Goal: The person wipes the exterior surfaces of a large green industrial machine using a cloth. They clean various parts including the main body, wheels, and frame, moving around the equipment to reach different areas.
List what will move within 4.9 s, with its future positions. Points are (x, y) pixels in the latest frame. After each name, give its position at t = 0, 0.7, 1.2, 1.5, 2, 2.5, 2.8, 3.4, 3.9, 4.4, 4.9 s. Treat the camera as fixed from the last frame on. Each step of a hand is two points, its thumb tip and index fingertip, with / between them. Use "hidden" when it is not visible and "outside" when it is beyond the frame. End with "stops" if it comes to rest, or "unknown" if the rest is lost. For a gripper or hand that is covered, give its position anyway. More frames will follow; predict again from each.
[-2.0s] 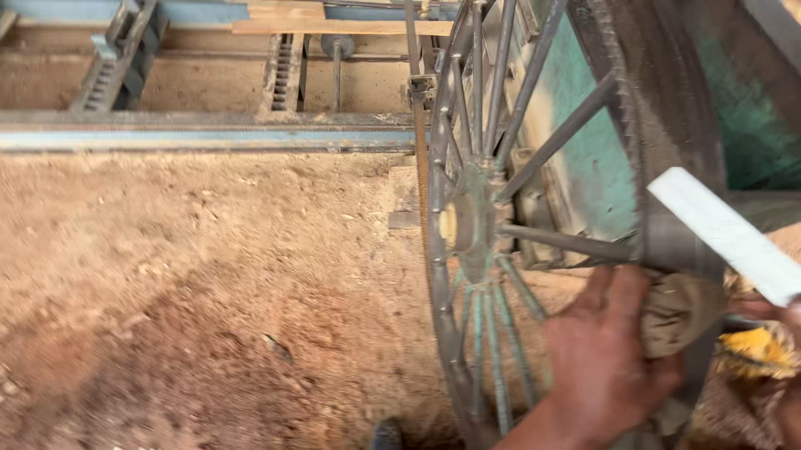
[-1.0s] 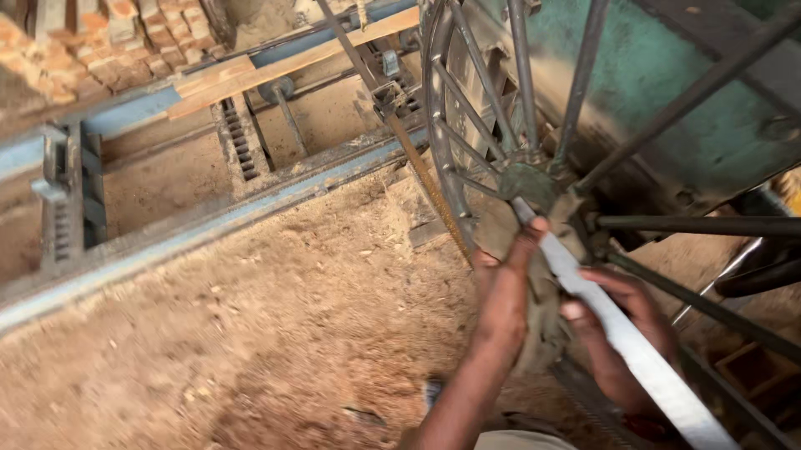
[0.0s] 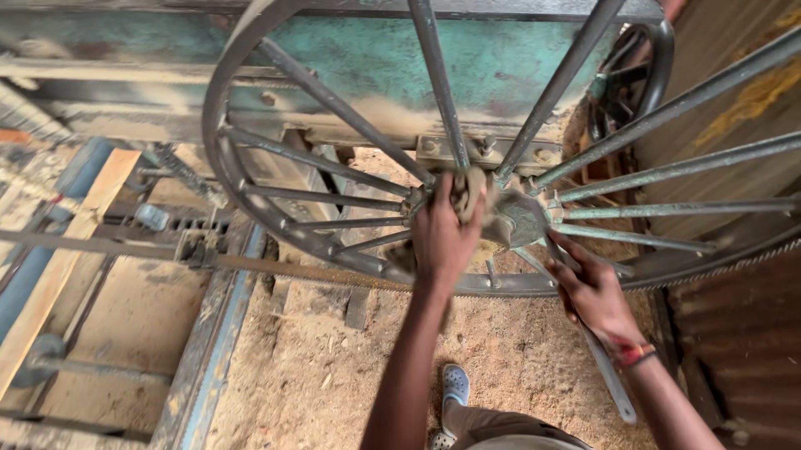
olive-brown cloth rag: (461, 210) (474, 143) (467, 145) (467, 145) (465, 138) (464, 145) (464, 146) (469, 155) (472, 138) (471, 132) (470, 131)
long flat metal blade: (591, 335) (556, 219) (530, 186) (532, 193) (538, 189) (536, 188) (536, 184) (563, 201) (560, 202) stops
left hand: (478, 196)/(462, 176) (486, 162)/(501, 117) (476, 168)/(489, 124) (475, 170)/(490, 122) (478, 158)/(486, 114) (479, 165)/(484, 123) (475, 168)/(484, 121) (479, 175)/(486, 133) (478, 162)/(490, 118) (477, 155)/(493, 111) (479, 156)/(493, 110)
right hand: (554, 267)/(554, 239) (538, 178)/(532, 169) (514, 142)/(510, 139) (516, 146)/(518, 137) (519, 143)/(519, 137) (517, 148)/(516, 144) (516, 141)/(516, 137) (533, 174)/(531, 165) (546, 168)/(535, 168) (541, 162)/(539, 160) (537, 157)/(534, 167)

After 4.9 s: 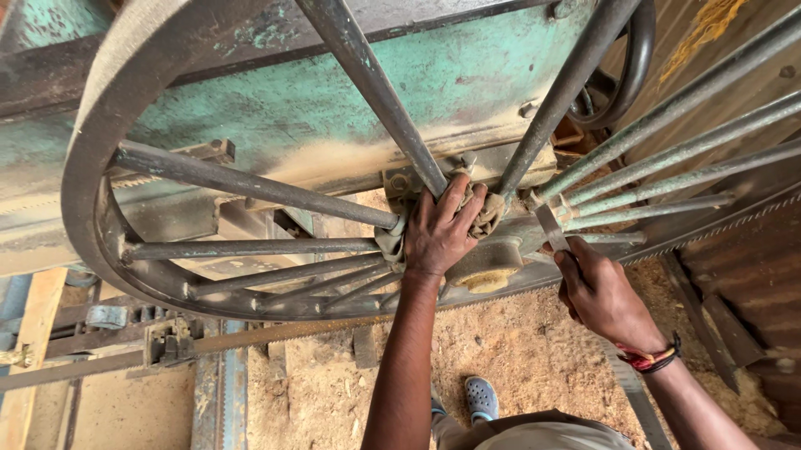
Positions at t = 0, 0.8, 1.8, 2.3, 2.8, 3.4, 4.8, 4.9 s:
long flat metal blade: (603, 328) (601, 322) (601, 301) (599, 307) (584, 326) (591, 310) (613, 280) (621, 278)
right hand: (560, 255)/(554, 261) (553, 248)/(548, 252) (566, 227)/(558, 229) (553, 236)/(551, 240) (532, 232)/(525, 250) (530, 230)/(528, 250) (549, 236)/(523, 211) (560, 243)/(527, 208)

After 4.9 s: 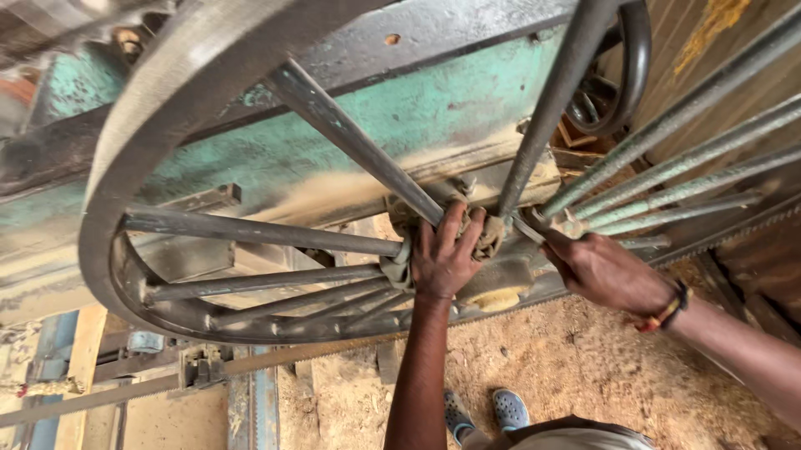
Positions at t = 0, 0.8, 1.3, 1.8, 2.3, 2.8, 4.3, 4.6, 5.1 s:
long flat metal blade: (623, 294) (628, 296) (653, 297) (644, 305) (630, 311) (563, 339) (519, 348) stops
left hand: (484, 254)/(480, 211) (483, 254)/(485, 210) (481, 257)/(484, 211) (484, 262)/(482, 211) (479, 263)/(477, 213) (473, 261)/(485, 214) (476, 267)/(486, 224) (477, 266)/(488, 226) (476, 274)/(484, 230)
right hand: (562, 257)/(528, 221) (569, 255)/(555, 249) (546, 242)/(557, 245) (534, 244)/(546, 249) (525, 250)/(531, 251) (528, 266)/(522, 259) (519, 245)/(507, 232) (519, 246)/(509, 232) (516, 241)/(502, 237)

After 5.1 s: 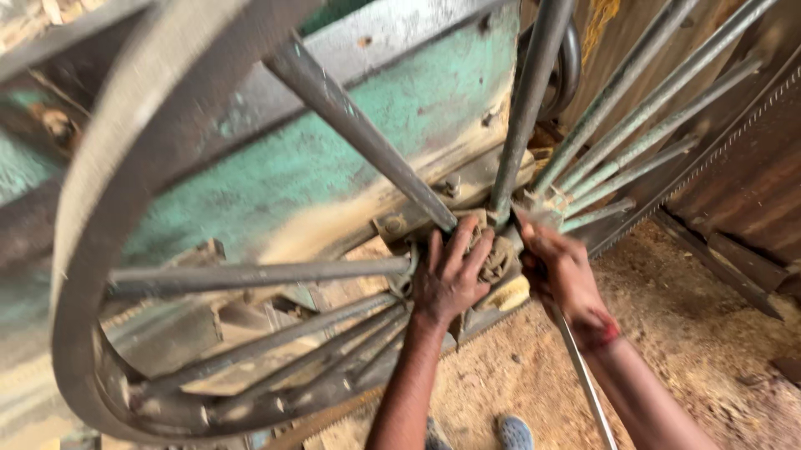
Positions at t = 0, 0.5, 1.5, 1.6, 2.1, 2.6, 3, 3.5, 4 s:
long flat metal blade: (566, 333) (577, 335) (620, 306) (618, 306) (613, 312) (609, 305) (613, 306) (622, 310) (614, 307)
right hand: (529, 230)/(512, 232) (531, 225)/(518, 234) (552, 225)/(546, 218) (551, 223)/(546, 224) (538, 220)/(541, 237) (538, 226)/(535, 225) (539, 223)/(541, 232) (544, 225)/(540, 225) (538, 224)/(533, 220)

